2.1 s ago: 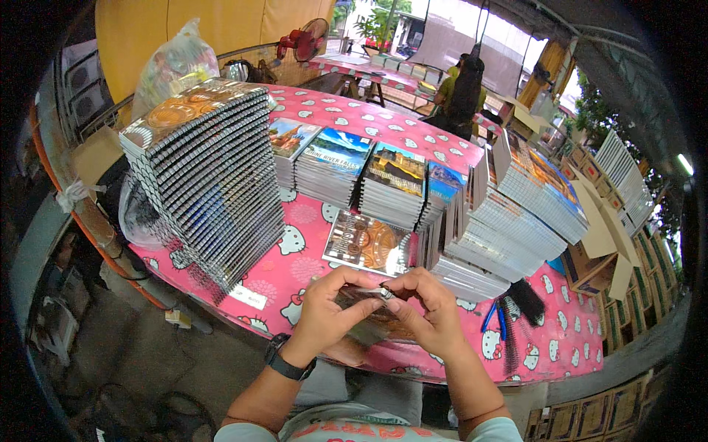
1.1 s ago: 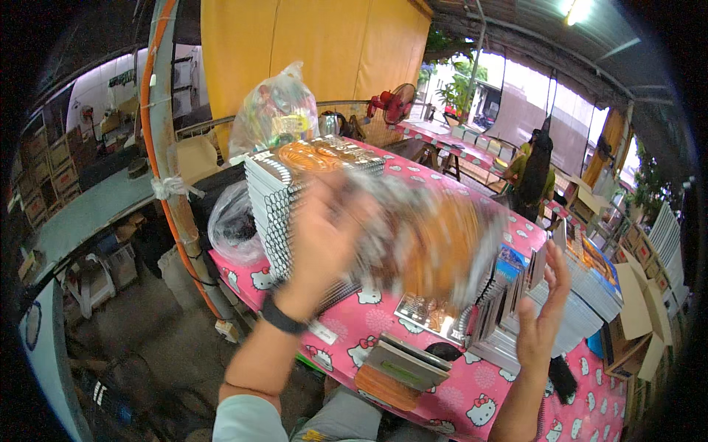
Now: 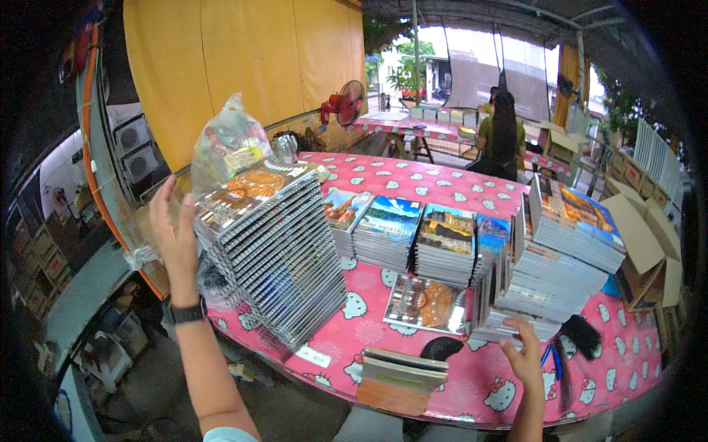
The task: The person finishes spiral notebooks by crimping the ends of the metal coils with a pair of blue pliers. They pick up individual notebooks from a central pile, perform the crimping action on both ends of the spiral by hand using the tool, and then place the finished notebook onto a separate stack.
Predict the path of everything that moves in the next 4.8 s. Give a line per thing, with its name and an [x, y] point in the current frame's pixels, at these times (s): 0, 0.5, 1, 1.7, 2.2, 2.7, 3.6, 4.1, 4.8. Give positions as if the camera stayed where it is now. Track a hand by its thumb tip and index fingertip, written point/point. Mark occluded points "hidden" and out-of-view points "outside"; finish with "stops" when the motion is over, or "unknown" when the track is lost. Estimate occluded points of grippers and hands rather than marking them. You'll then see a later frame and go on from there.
brown Hagia Sophia spiral notebook: [427, 304] [427, 304] [426, 305] [433, 305] [430, 304] [429, 303] [427, 303] [430, 276] [418, 351]
left hand: [188, 195]/[172, 179] [271, 216]/[275, 195] [404, 304]/[388, 288] [404, 280]/[404, 282] [407, 280]/[407, 285] [405, 280]/[405, 286] [401, 283]/[399, 289] [390, 270]/[389, 259] [370, 341]/[364, 328]
right hand: [502, 344]/[507, 323] [503, 362]/[507, 351] [481, 371]/[479, 368] [480, 370]/[478, 367] [478, 370]/[476, 367] [474, 371]/[473, 368] [474, 371]/[472, 366] [469, 368]/[476, 351] [458, 374]/[459, 368]

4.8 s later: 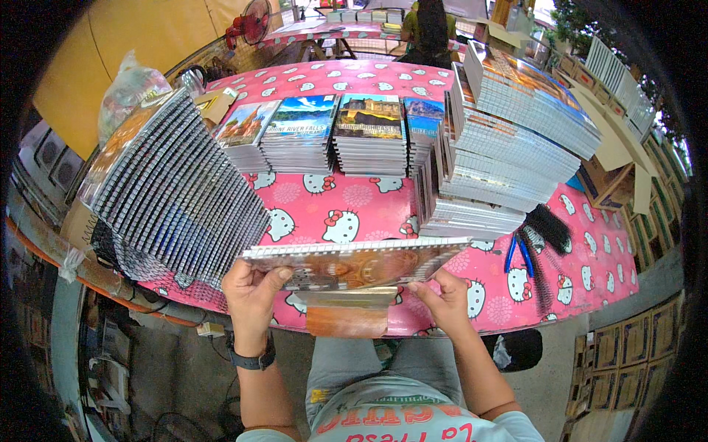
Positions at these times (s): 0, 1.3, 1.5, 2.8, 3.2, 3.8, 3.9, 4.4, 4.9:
brown Hagia Sophia spiral notebook: [356, 265] [340, 274] [335, 276] [339, 266] [340, 266] [336, 275] [335, 270] [338, 270] [341, 267]
black spiral coil: hidden hidden [522, 259] [445, 284] [437, 292] [440, 307] stops
black curved rubber pad: [391, 254] [391, 254] [391, 254] [391, 254] [391, 254] [391, 254] [391, 254] [417, 268] [432, 274]
left hand: [288, 269]/[277, 255] [272, 238]/[287, 229] [268, 238]/[283, 229] [400, 287]/[399, 278] [401, 290]/[400, 286] [403, 303]/[407, 289] [405, 302]/[406, 289] [410, 298]/[411, 281] [417, 297]/[413, 276]
right hand: [413, 284]/[413, 276] [539, 242]/[546, 238] [523, 252]/[530, 246] [429, 288]/[425, 272] [425, 292]/[416, 282] [423, 298]/[412, 264] [422, 267]/[415, 244] [416, 281]/[413, 253] [423, 290]/[440, 264]

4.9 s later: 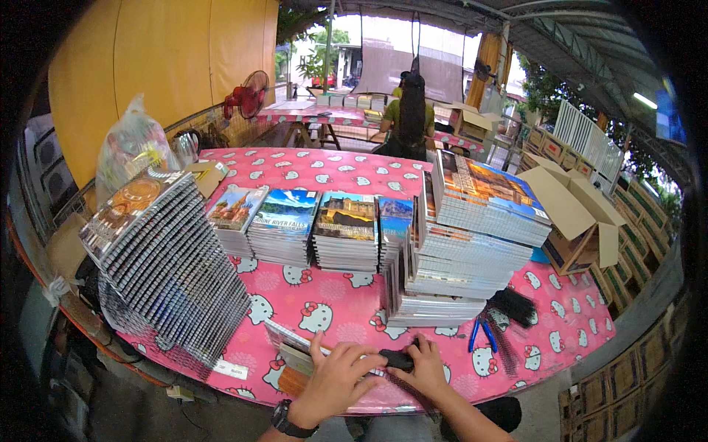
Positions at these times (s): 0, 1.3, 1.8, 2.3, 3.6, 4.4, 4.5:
brown Hagia Sophia spiral notebook: [315, 354] [323, 360] [326, 352] [326, 353] [357, 377] [331, 277] [205, 231]
black spiral coil: [412, 389] [391, 381] [376, 368] [346, 353] [385, 369] hidden hidden
black curved rubber pad: [398, 359] [383, 352] [366, 340] [330, 325] [347, 321] stops
left hand: [383, 379]/[379, 362] [351, 376]/[332, 324] [291, 336]/[272, 313] [285, 335]/[274, 314] [340, 351]/[337, 344] [298, 345]/[289, 324] [166, 309]/[144, 288]
right hand: [390, 373]/[407, 350] [388, 359]/[371, 351] [365, 343]/[352, 334] [328, 327]/[320, 321] [342, 354]/[357, 342] [427, 193]/[415, 184] [325, 136]/[319, 127]

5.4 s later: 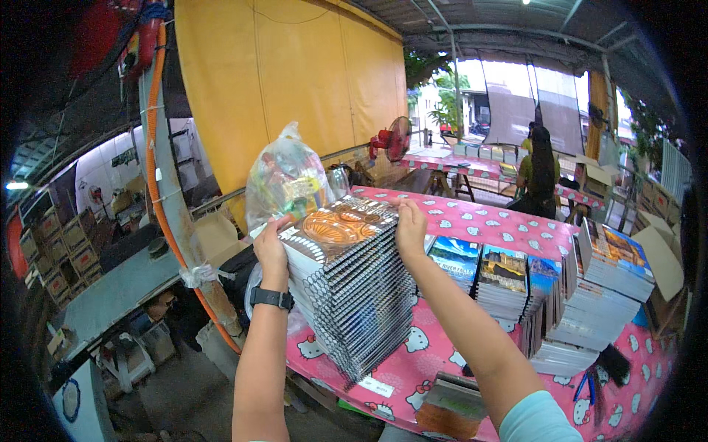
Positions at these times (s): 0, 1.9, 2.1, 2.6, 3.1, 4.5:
blue-handled pliers: [585, 386] [585, 386] [585, 386] [585, 386] [583, 380] [519, 431]
left hand: [270, 218]/[286, 217] [318, 378]/[320, 370] [357, 382]/[345, 367] [343, 362]/[324, 360] [337, 362]/[323, 360] [465, 414]/[460, 394]
right hand: [402, 201]/[392, 199] [423, 411]/[419, 392] [477, 437]/[467, 421] [564, 431]/[567, 422] [562, 393]/[581, 380] [513, 422]/[484, 410]

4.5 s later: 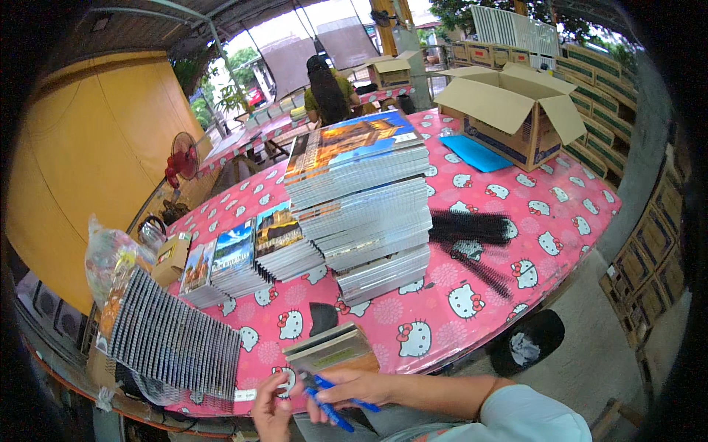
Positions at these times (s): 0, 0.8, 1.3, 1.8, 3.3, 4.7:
blue-handled pliers: [330, 400] hidden hidden [186, 387] [140, 336] [143, 342]
open cardboard box: [511, 114] [509, 107] [507, 109] [501, 115] [143, 384] [143, 384]
left hand: [279, 399]/[271, 380] [170, 385]/[173, 367] [149, 384]/[160, 371] [153, 389]/[164, 378] [114, 354]/[117, 349] [116, 356]/[122, 352]
right hand: [322, 392]/[298, 386] [508, 132]/[509, 127] [500, 117]/[497, 113] [501, 134]/[502, 129] [156, 342]/[144, 317] [160, 347]/[151, 326]

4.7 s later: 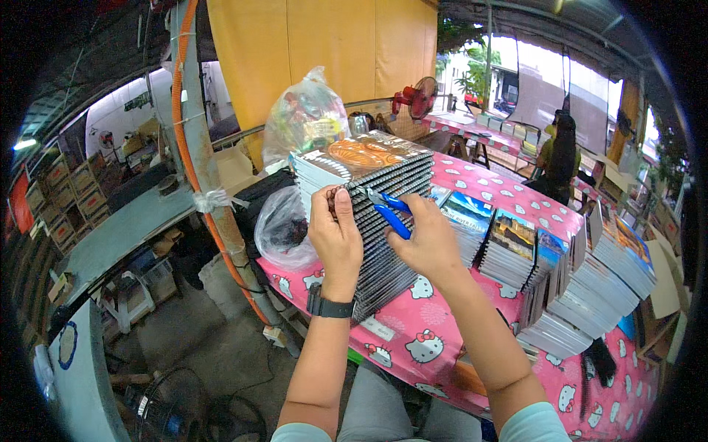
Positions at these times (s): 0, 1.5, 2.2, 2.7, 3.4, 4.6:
blue-handled pliers: [388, 210] [387, 218] [397, 218] [400, 224] [396, 237] [391, 241]
left hand: [341, 190]/[340, 192] [336, 192]/[337, 205] [333, 192]/[335, 207] [333, 191]/[333, 213] [332, 191]/[333, 216] [327, 193]/[331, 217]
right hand: [395, 231]/[406, 205] [394, 235]/[403, 207] [398, 236]/[407, 214] [402, 245]/[409, 222] [399, 252]/[404, 225] [398, 257]/[404, 228]

